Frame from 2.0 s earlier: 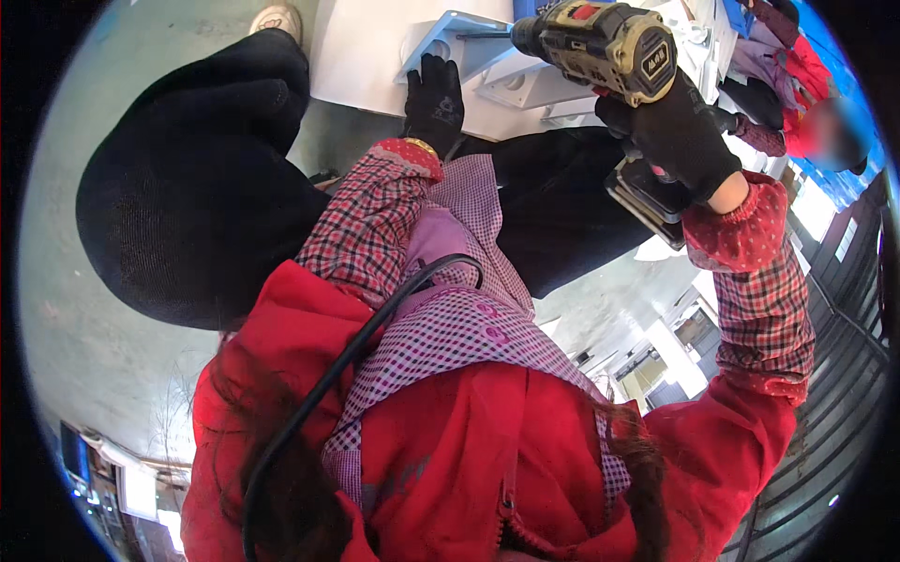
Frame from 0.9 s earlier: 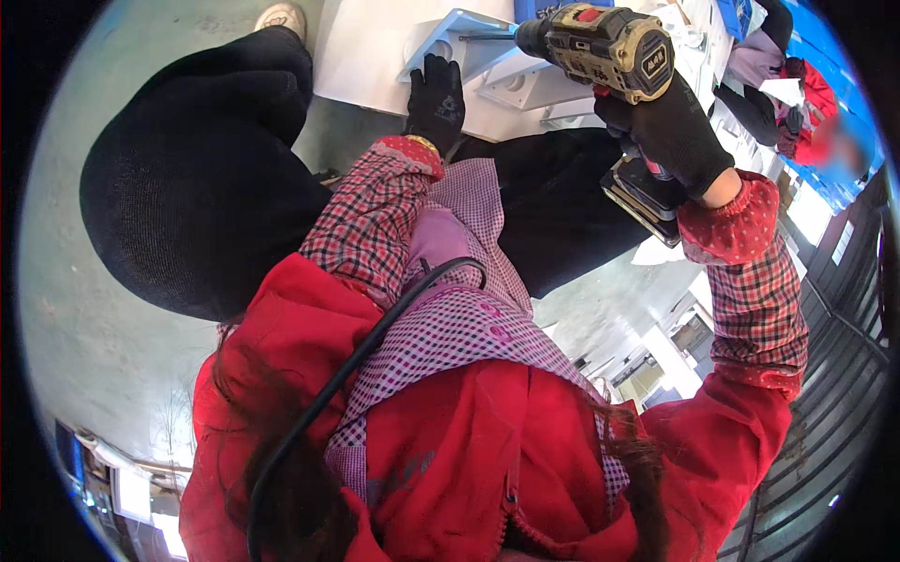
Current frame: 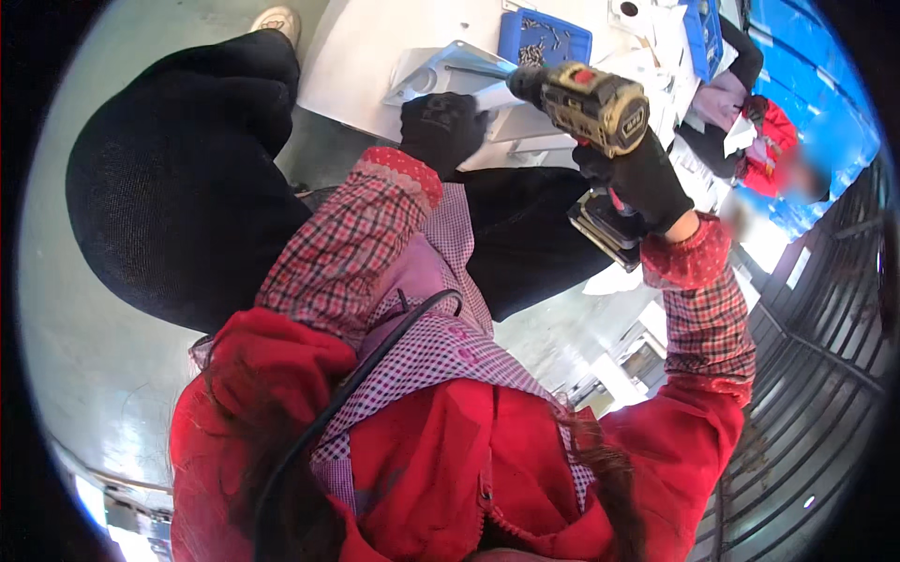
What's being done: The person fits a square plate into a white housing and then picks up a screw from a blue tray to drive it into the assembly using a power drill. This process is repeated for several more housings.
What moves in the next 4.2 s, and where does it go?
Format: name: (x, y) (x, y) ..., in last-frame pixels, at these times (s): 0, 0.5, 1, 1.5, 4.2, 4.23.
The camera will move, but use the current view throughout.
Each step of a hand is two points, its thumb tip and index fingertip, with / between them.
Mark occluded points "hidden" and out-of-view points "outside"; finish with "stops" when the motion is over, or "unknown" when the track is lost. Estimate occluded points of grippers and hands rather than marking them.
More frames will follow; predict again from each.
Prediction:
tan and black cordless power drill: (596, 118) (604, 151) (612, 161) (602, 129) (579, 137) (579, 137)
left hand: (483, 117)/(465, 114) (550, 144)/(571, 91) (578, 134)/(577, 101) (536, 105)/(555, 72) (401, 97)/(412, 66) (402, 97)/(413, 66)
right hand: (580, 153)/(584, 128) (591, 185)/(584, 145) (595, 193)/(585, 156) (589, 173)/(587, 125) (576, 175)/(578, 142) (576, 175)/(576, 143)

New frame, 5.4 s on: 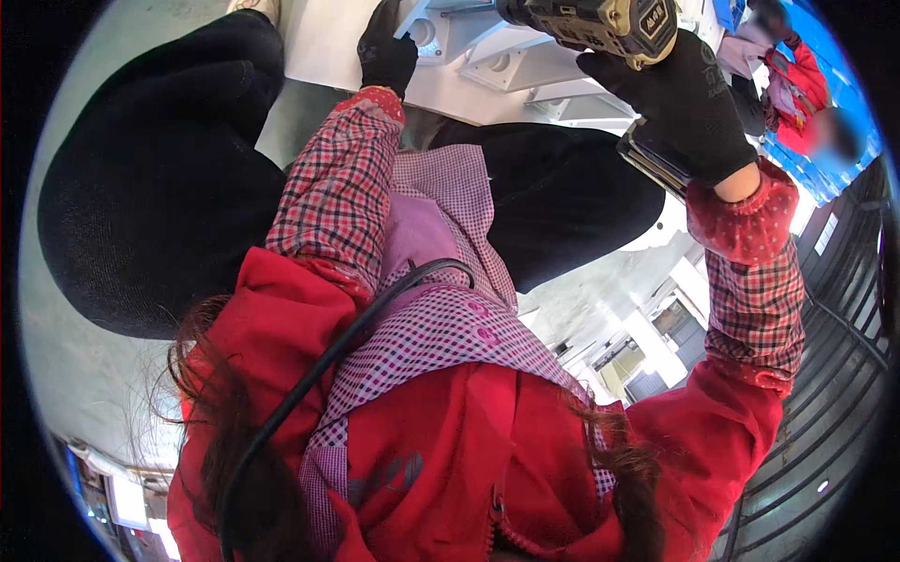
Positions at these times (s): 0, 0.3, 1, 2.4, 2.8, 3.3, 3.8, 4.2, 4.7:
tan and black cordless power drill: (616, 34) (621, 33) (607, 92) (580, 76) (584, 76) (568, 78) (562, 79) (559, 71) (616, 87)
left hand: (401, 32)/(402, 1) (408, 26)/outside (407, 11)/outside outside outside outside outside outside outside
right hand: (599, 73)/(589, 39) (615, 71)/(611, 35) (591, 145)/(589, 101) (567, 123)/(568, 84) (571, 125)/(567, 90) (567, 107)/(559, 77) (562, 113)/(556, 82) (572, 114)/(567, 80) (605, 140)/(598, 108)

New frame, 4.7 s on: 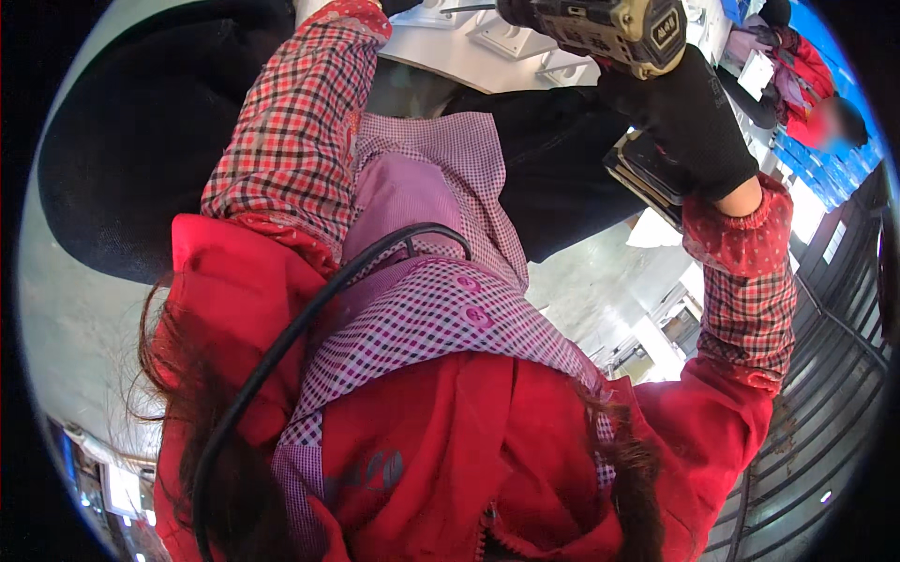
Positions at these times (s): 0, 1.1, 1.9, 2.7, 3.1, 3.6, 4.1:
tan and black cordless power drill: (622, 39) (624, 28) (606, 36) (637, 41) (631, 110) stops
left hand: outside outside outside outside (405, 11)/outside outside outside
right hand: (614, 93)/(606, 60) (607, 83)/(608, 53) (592, 83)/(592, 47) (620, 87)/(621, 54) (599, 46)/(599, 21) (647, 68)/(646, 42) (665, 90)/(663, 61)

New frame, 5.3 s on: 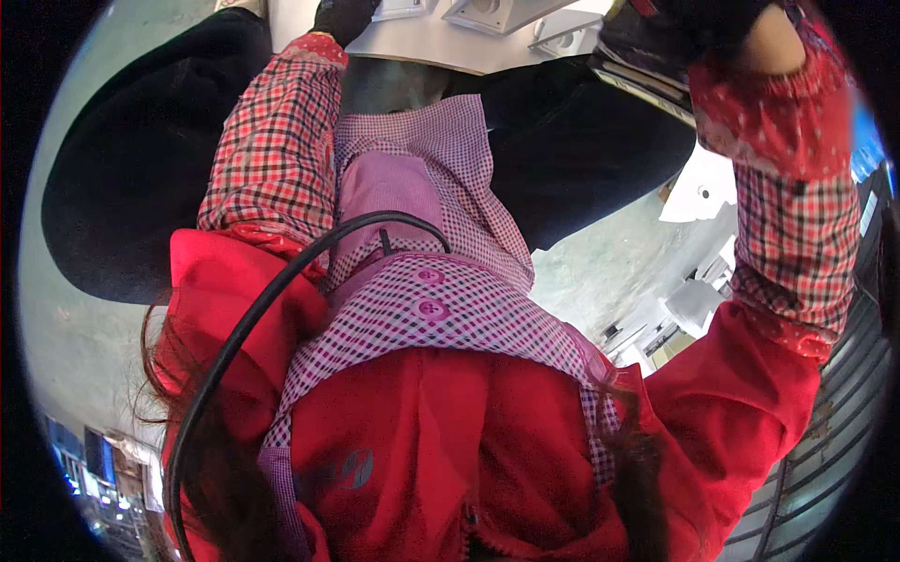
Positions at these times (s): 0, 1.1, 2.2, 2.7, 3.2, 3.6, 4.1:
tan and black cordless power drill: (641, 62) (642, 27) outside outside outside outside outside
right hand: (668, 38)/(658, 6) outside outside outside outside outside outside

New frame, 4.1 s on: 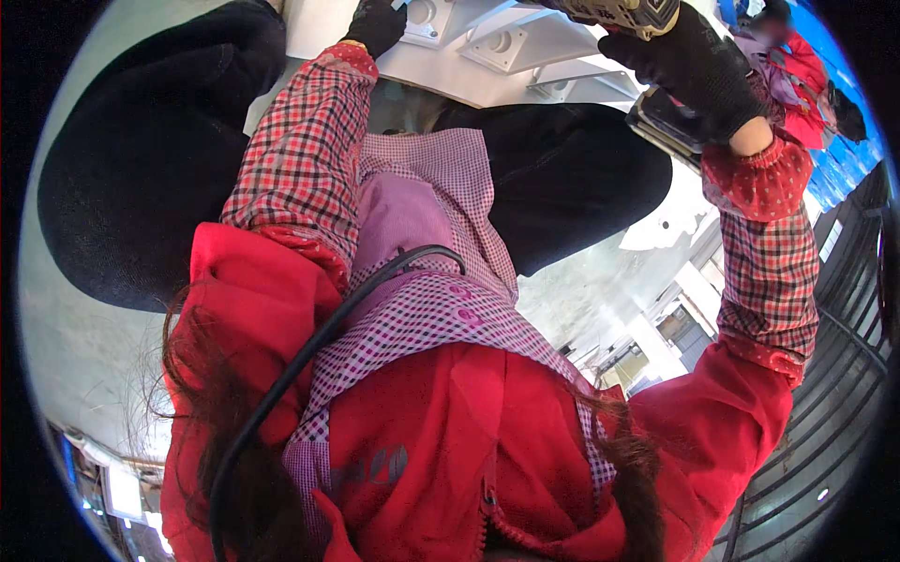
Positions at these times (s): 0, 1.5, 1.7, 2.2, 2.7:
tan and black cordless power drill: (630, 18) (633, 23) (648, 44) (593, 42) (583, 33)
left hand: (401, 6)/outside (406, 9)/outside (402, 21)/outside (383, 32)/outside (383, 34)/outside
right hand: (624, 54)/outside (623, 53)/(621, 13) (636, 75)/(635, 32) (597, 76)/(582, 36) (586, 66)/(569, 23)

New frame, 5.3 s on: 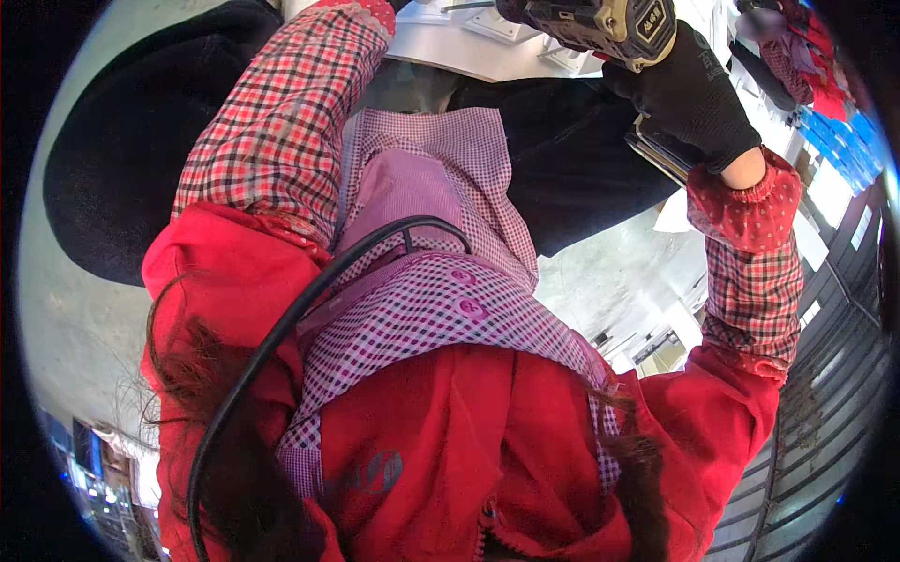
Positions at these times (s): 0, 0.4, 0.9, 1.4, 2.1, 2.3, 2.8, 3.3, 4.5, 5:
tan and black cordless power drill: (613, 31) (612, 34) (600, 27) (598, 27) (660, 80) (660, 74) (663, 71) (673, 70) (663, 58) (687, 41)
left hand: outside outside outside outside (446, 53)/(457, 12) (450, 53)/(449, 8) (454, 53)/(452, 8) (458, 49)/(456, 6) (448, 46)/(449, 7) (442, 47)/(452, 7)
right hand: (615, 74)/(613, 38) (615, 67)/(613, 34) (609, 60)/(601, 26) (608, 68)/(613, 30) (644, 57)/(645, 24) (664, 71)/(666, 37) (686, 83)/(686, 54) (701, 92)/(701, 64) (681, 59)/(677, 38) outside

